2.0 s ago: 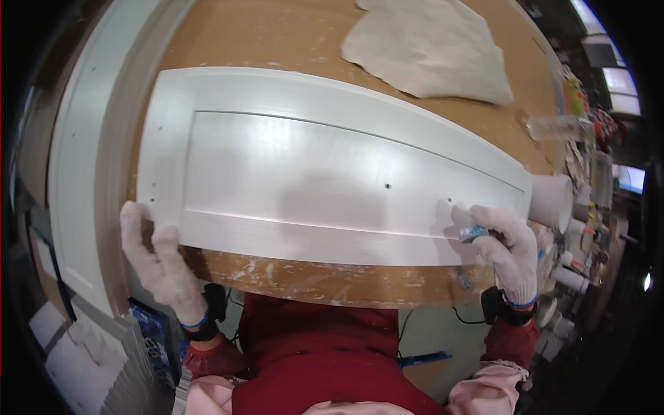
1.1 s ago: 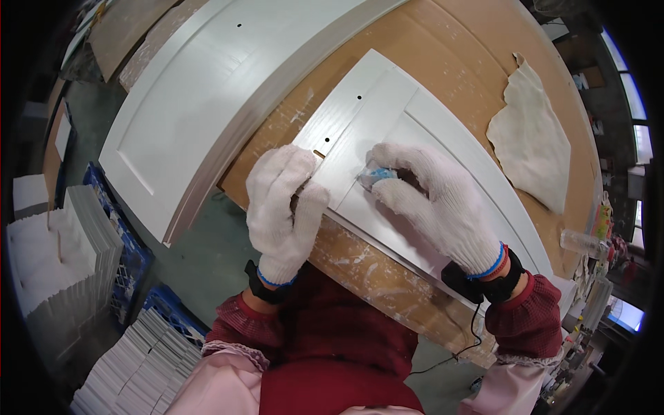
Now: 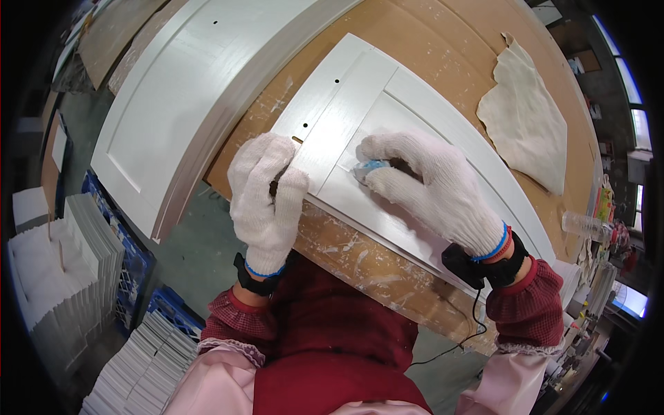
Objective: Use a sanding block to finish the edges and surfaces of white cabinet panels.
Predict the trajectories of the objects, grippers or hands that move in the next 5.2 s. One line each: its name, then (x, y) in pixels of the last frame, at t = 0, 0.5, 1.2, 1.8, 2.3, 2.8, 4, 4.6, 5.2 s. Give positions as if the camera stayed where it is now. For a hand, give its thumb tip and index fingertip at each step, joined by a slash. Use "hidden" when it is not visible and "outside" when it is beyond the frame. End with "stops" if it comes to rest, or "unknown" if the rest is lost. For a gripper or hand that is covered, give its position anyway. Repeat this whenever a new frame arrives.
white cabinet panel: (436, 176) (442, 181) (447, 185) (441, 187) (431, 201) (435, 217) (375, 229) (426, 226) (456, 204)
blue sanding block: (371, 167) (413, 201) (406, 197) (436, 220) (478, 263) (503, 283) (524, 307) (527, 285) (497, 197)
left hand: (293, 171)/(285, 150) (289, 170)/(284, 150) (280, 170)/(278, 146) (279, 171)/(276, 145) (270, 177)/(261, 145) (269, 174)/(264, 147) (229, 157)/(223, 137) (242, 176)/(232, 143) (274, 175)/(267, 143)
right hand: (375, 179)/(369, 158) (418, 215)/(411, 192) (412, 203)/(410, 192) (438, 230)/(435, 212) (479, 277)/(478, 253) (499, 295)/(506, 271) (523, 316)/(528, 297) (525, 296)/(528, 276) (493, 211)/(503, 185)

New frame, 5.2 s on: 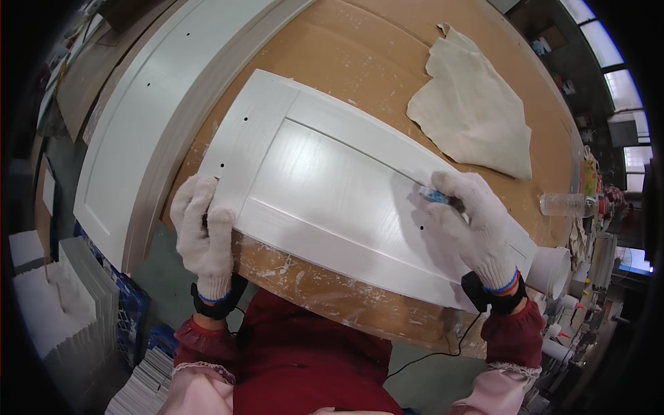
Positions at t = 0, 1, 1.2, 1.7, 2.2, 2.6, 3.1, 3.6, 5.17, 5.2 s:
white cabinet panel: (394, 210) (363, 210) (366, 209) (393, 211) (403, 217) (392, 217) (411, 223) (386, 216) (343, 199) (343, 199)
blue sanding block: (435, 195) (311, 121) (353, 138) (441, 193) (497, 236) (517, 254) (523, 256) (444, 216) (298, 68) (299, 69)
left hand: (212, 209)/(203, 182) (226, 205)/(216, 187) (227, 205)/(217, 188) (218, 202)/(210, 184) (201, 202)/(200, 180) (188, 197)/(187, 177) (203, 201)/(200, 184) (211, 211)/(207, 191) (328, 265)/(335, 249) (328, 266)/(336, 249)
right hand: (433, 210)/(439, 180) (316, 129)/(313, 111) (360, 149)/(352, 124) (448, 204)/(445, 181) (496, 244)/(500, 227) (514, 259)/(520, 246) (518, 260)/(524, 248) (446, 228)/(442, 202) (296, 68)/(299, 52) (296, 68)/(299, 52)

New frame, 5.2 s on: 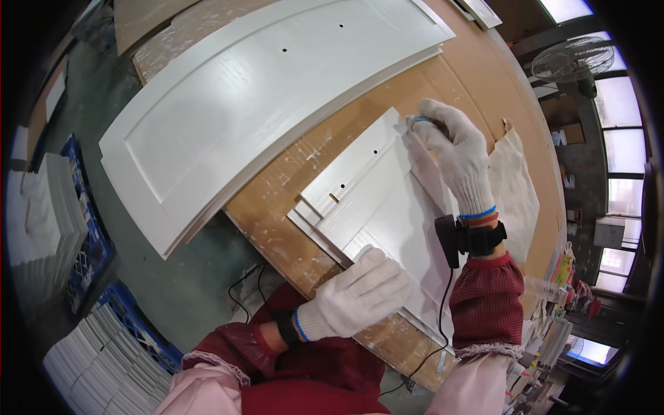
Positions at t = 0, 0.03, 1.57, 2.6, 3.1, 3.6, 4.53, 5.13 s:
white cabinet panel: (420, 249) (420, 249) (427, 253) (415, 237) (440, 242) (436, 253) (456, 289) (447, 277)
blue sanding block: (418, 121) (418, 123) (400, 173) (364, 174) (393, 243) (413, 299) (373, 313) (313, 192)
small metal scraper blade: (442, 360) (442, 360) (442, 360) (442, 360) hidden hidden (441, 356) (421, 362)
left hand: (387, 297)/(403, 287) (387, 298)/(404, 287) (394, 295)/(403, 285) (384, 299)/(400, 286) (384, 305)/(390, 301) (377, 311)/(385, 305) (371, 315)/(385, 304) (311, 200)/(320, 173)
right hand: (420, 122)/(423, 107) (420, 123)/(423, 107) (404, 182)/(398, 149) (384, 178)/(377, 153) (333, 244)/(319, 222) (417, 315)/(422, 292) (426, 358)/(441, 350) (418, 371)/(426, 369)

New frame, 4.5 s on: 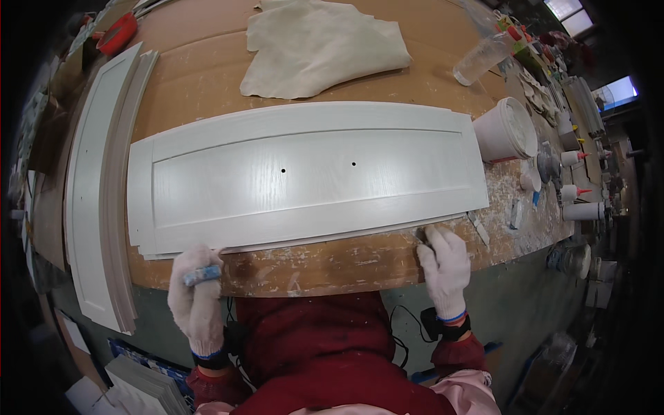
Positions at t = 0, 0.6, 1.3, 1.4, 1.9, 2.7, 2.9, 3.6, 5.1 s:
white cabinet panel: (311, 169) (289, 171) (255, 174) (256, 173) (257, 174) (261, 172) (260, 172) (262, 169) (323, 180)
blue sanding block: (202, 274) (128, 237) (143, 239) (144, 238) (150, 229) (152, 228) (146, 229) (147, 226) (139, 237)
small metal scraper blade: (423, 237) (399, 265) (323, 217) (312, 216) (190, 220) (217, 221) (203, 219) hidden (447, 261)
left hand: (206, 276)/(208, 259) (129, 242)/(122, 226) (148, 237)/(142, 219) (149, 235)/(142, 217) (152, 232)/(149, 211) (155, 229)/(151, 212) (152, 225)/(149, 207) (151, 223)/(148, 204) (136, 238)/(135, 220)
right hand: (419, 250)/(429, 227) (418, 272)/(421, 265) (357, 228)/(339, 215) (348, 227)/(328, 213) (233, 236)/(217, 221) (259, 233)/(236, 216) (246, 228)/(219, 214) (228, 219)/(210, 212) (458, 268)/(457, 267)

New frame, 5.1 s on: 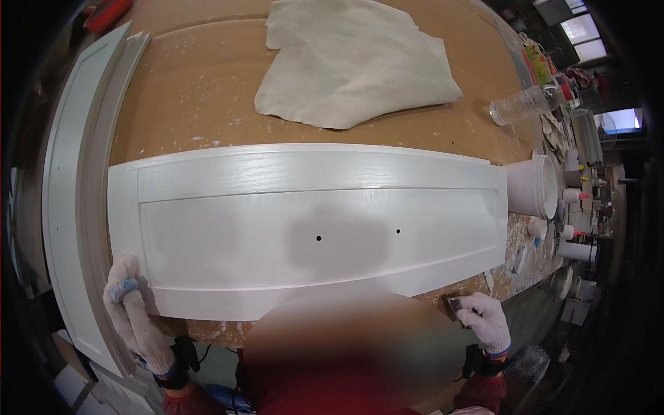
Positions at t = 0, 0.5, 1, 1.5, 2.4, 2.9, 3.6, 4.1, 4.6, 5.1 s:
white cabinet panel: (342, 234) (382, 225) (355, 263) (330, 266) (326, 234) (127, 233) (58, 265) (55, 262) (54, 253) (55, 239)
blue sanding block: (124, 288) (115, 279) (124, 319) (135, 309) (139, 307) (105, 384) (120, 385) (113, 373) (105, 360) (94, 348)
small metal scraper blade: (449, 306) (460, 298) (460, 298) hidden hidden hidden hidden hidden hidden hidden
left hand: (121, 292)/(116, 265) (112, 284)/(107, 258) (116, 316)/(114, 295) (129, 313)/(134, 300) (147, 319)/(147, 300) (109, 392)/(102, 376) (120, 389)/(114, 381) (112, 379)/(107, 369) (106, 367)/(103, 350) (99, 357)/(99, 343)
right hand: (458, 313)/(457, 311) (496, 256)/(498, 244) (490, 252)/(487, 244) (482, 216)/(478, 221) (493, 218)/(490, 203) (394, 16)/(368, 7) (71, 112)/(81, 119) (66, 230)/(61, 209) (92, 226)/(64, 237) (89, 235)/(69, 238)

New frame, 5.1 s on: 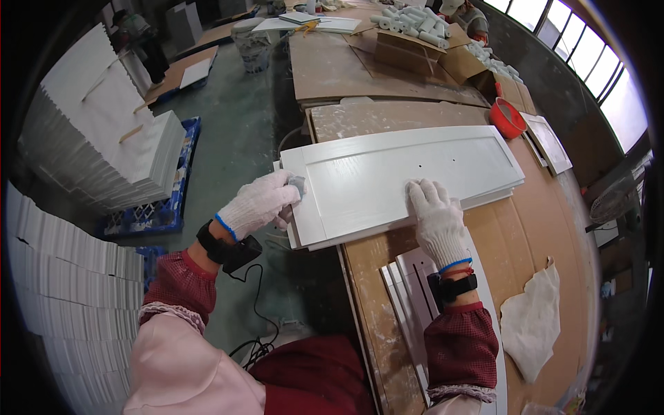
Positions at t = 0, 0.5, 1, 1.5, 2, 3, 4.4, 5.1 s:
blue sanding block: (296, 187) (280, 227) (325, 318) (405, 380) (420, 351) (417, 331) (385, 235) (415, 278)
white cabinet panel: (488, 337) (488, 337) (488, 337) (488, 337) (488, 337) (468, 339) (446, 371) outside
left hand: (294, 197)/(296, 193) (279, 233)/(288, 225) (321, 329)/(335, 315) (398, 376)/(418, 373) (412, 350)/(429, 345) (413, 328)/(426, 320) (385, 236)/(386, 227) (413, 270)/(440, 258)
right hand: (419, 210)/(410, 184) (358, 189)/(370, 164) (357, 337)/(350, 316) (371, 413)/(377, 398) outside/(396, 406) (371, 381)/(372, 362) outside outside

